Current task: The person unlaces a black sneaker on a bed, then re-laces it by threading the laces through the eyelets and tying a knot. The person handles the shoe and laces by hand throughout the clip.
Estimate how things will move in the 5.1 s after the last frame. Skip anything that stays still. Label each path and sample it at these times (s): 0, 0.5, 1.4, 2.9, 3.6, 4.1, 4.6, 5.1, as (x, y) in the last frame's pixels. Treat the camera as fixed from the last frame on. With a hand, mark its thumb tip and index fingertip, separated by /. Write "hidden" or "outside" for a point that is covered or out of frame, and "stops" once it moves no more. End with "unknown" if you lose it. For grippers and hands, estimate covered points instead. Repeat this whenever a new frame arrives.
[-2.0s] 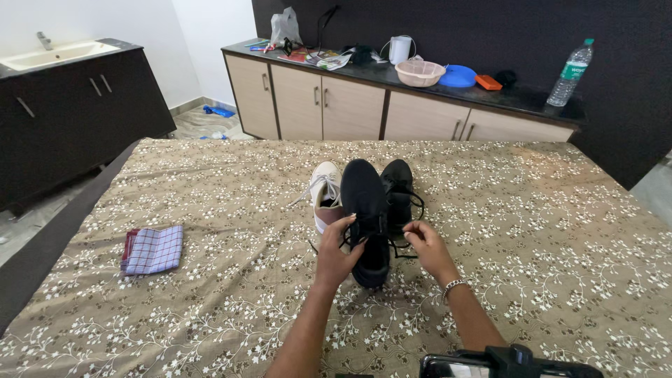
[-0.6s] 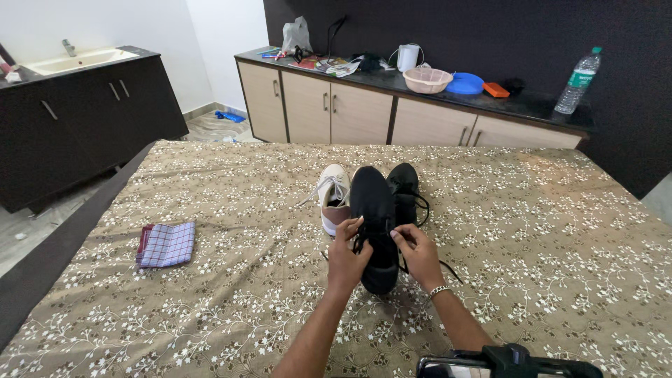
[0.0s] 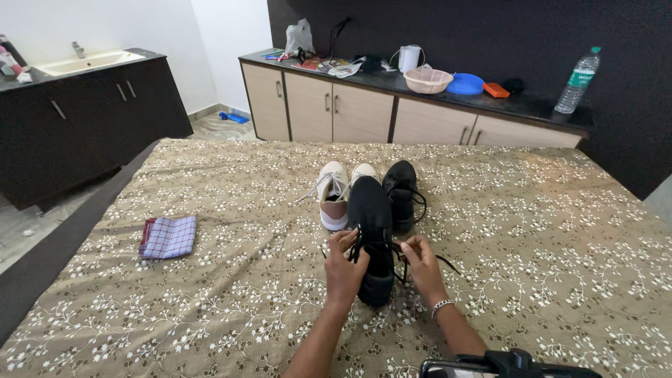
left hand: (364, 249)/(347, 233) (364, 250)/(348, 238) (325, 246)/(339, 245) (358, 256)/(355, 245) (336, 251)/(342, 252) (350, 260)/(350, 250) (368, 244)/(368, 240) (373, 257)/(372, 242)
right hand: (405, 244)/(404, 247) (403, 246)/(401, 253) (404, 260)/(401, 249) (401, 257)/(400, 254) (413, 254)/(408, 258) (403, 258)/(404, 245) stops

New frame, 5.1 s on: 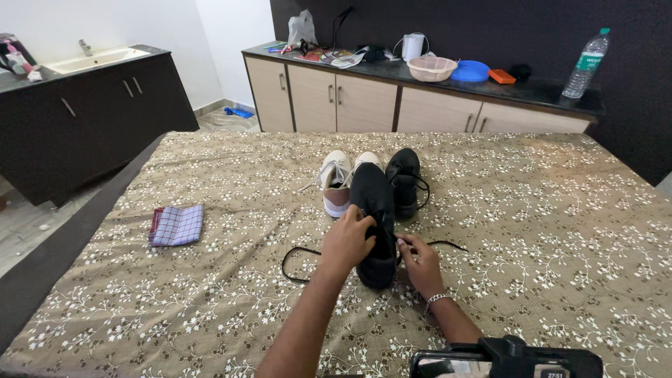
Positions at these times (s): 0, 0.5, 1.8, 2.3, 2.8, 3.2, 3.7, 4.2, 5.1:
left hand: (373, 239)/(373, 225) (374, 234)/(367, 219) (369, 228)/(372, 224) (384, 222)/(375, 222) (379, 219)/(370, 219) (375, 219)/(368, 219) (387, 215)/(382, 210) (361, 223)/(367, 217) (365, 227)/(361, 221)
right hand: (400, 241)/(396, 234) (400, 242)/(396, 235) (399, 243)/(396, 235) (399, 243)/(396, 236) (399, 243)/(396, 237) (400, 243)/(396, 235) (395, 235)/(400, 224) (381, 218)/(378, 209) (376, 238)/(376, 222)

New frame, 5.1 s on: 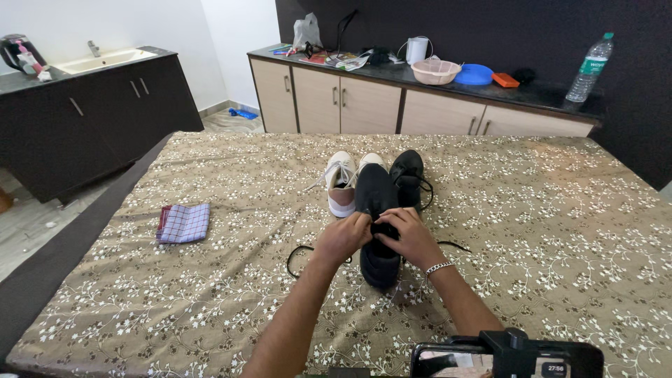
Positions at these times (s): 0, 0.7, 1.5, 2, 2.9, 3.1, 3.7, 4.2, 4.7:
left hand: (369, 228)/(365, 222) (368, 227)/(364, 218) (368, 232)/(359, 232) (361, 231)/(358, 229) (354, 232)/(355, 237) (351, 232)/(354, 235) (324, 231)/(337, 232) (271, 220)/(281, 223) (293, 235)/(265, 238)
right hand: (380, 238)/(379, 223) (378, 234)/(383, 215) (395, 233)/(400, 232) (404, 230)/(404, 235) (421, 234)/(414, 236) (419, 239)/(417, 243) (479, 222)/(472, 217) (499, 214)/(498, 210) (467, 227)/(486, 224)

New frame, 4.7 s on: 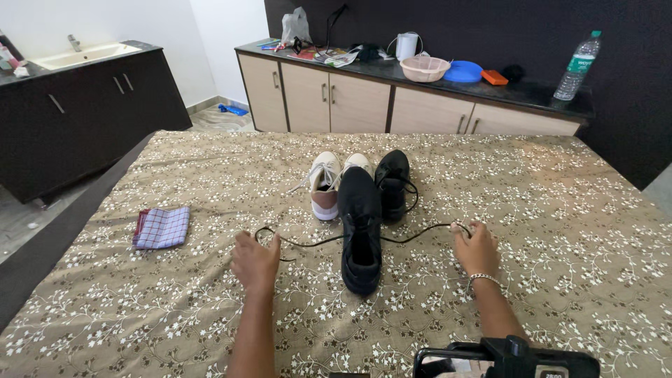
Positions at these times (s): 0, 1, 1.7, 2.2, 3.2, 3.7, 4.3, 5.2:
black shoelace: (361, 231) (366, 218) (369, 220) (375, 225) (371, 229) (362, 227) (370, 228) (358, 228)
left hand: (276, 238)/(248, 241) (360, 211)/(355, 208) (362, 232)/(363, 218) (369, 241)/(369, 230) (368, 238)/(367, 228) (347, 222)/(347, 223) (369, 232)/(367, 230) (319, 228)/(326, 229)
right hand: (454, 228)/(473, 224) (375, 218)/(379, 216) (378, 217)/(380, 213) (389, 219)/(391, 220) (376, 244)/(379, 227) stops

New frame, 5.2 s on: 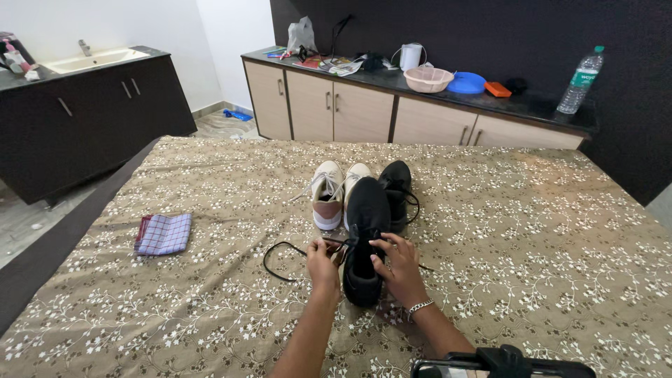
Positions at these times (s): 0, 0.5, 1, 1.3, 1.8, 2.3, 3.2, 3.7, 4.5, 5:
black shoelace: (357, 239) (372, 246) (372, 248) (357, 239) (361, 238) (370, 247) (337, 264) (360, 245) (363, 244) (368, 240)
left hand: (318, 239)/(325, 240) (376, 255)/(371, 246) (367, 255)/(364, 246) (332, 237)/(330, 239) (351, 242)/(345, 245) (370, 257)/(366, 249) (294, 242)/(293, 243) (361, 255)/(348, 268) (359, 253)/(346, 244) (361, 252)/(350, 242)
right hand: (372, 259)/(373, 243) (383, 258)/(383, 242) (384, 259)/(384, 242) (381, 258)/(381, 240) (374, 255)/(386, 247) (372, 262)/(376, 239) (378, 262)/(382, 245) (370, 250)/(372, 243) (368, 253)/(370, 244) (389, 244)/(390, 244)

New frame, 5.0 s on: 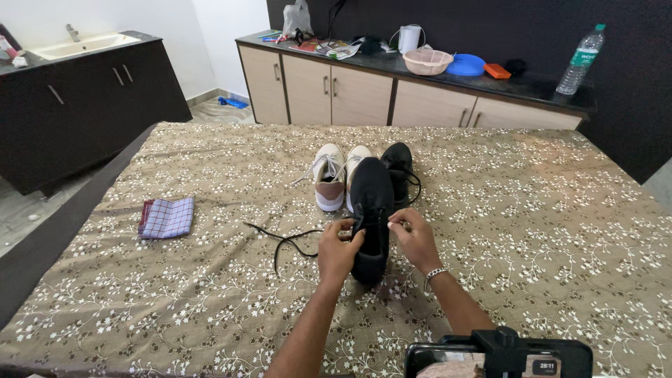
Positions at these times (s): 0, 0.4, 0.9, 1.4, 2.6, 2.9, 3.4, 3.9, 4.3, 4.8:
right hand: (391, 223)/(392, 224) (377, 231)/(380, 220) (380, 227)/(383, 223) (385, 225)/(392, 214) (386, 228)/(392, 224) (401, 223)/(405, 226) (367, 232)/(368, 222) (396, 226)/(397, 228) (394, 226)/(401, 219) (373, 230)/(376, 225)

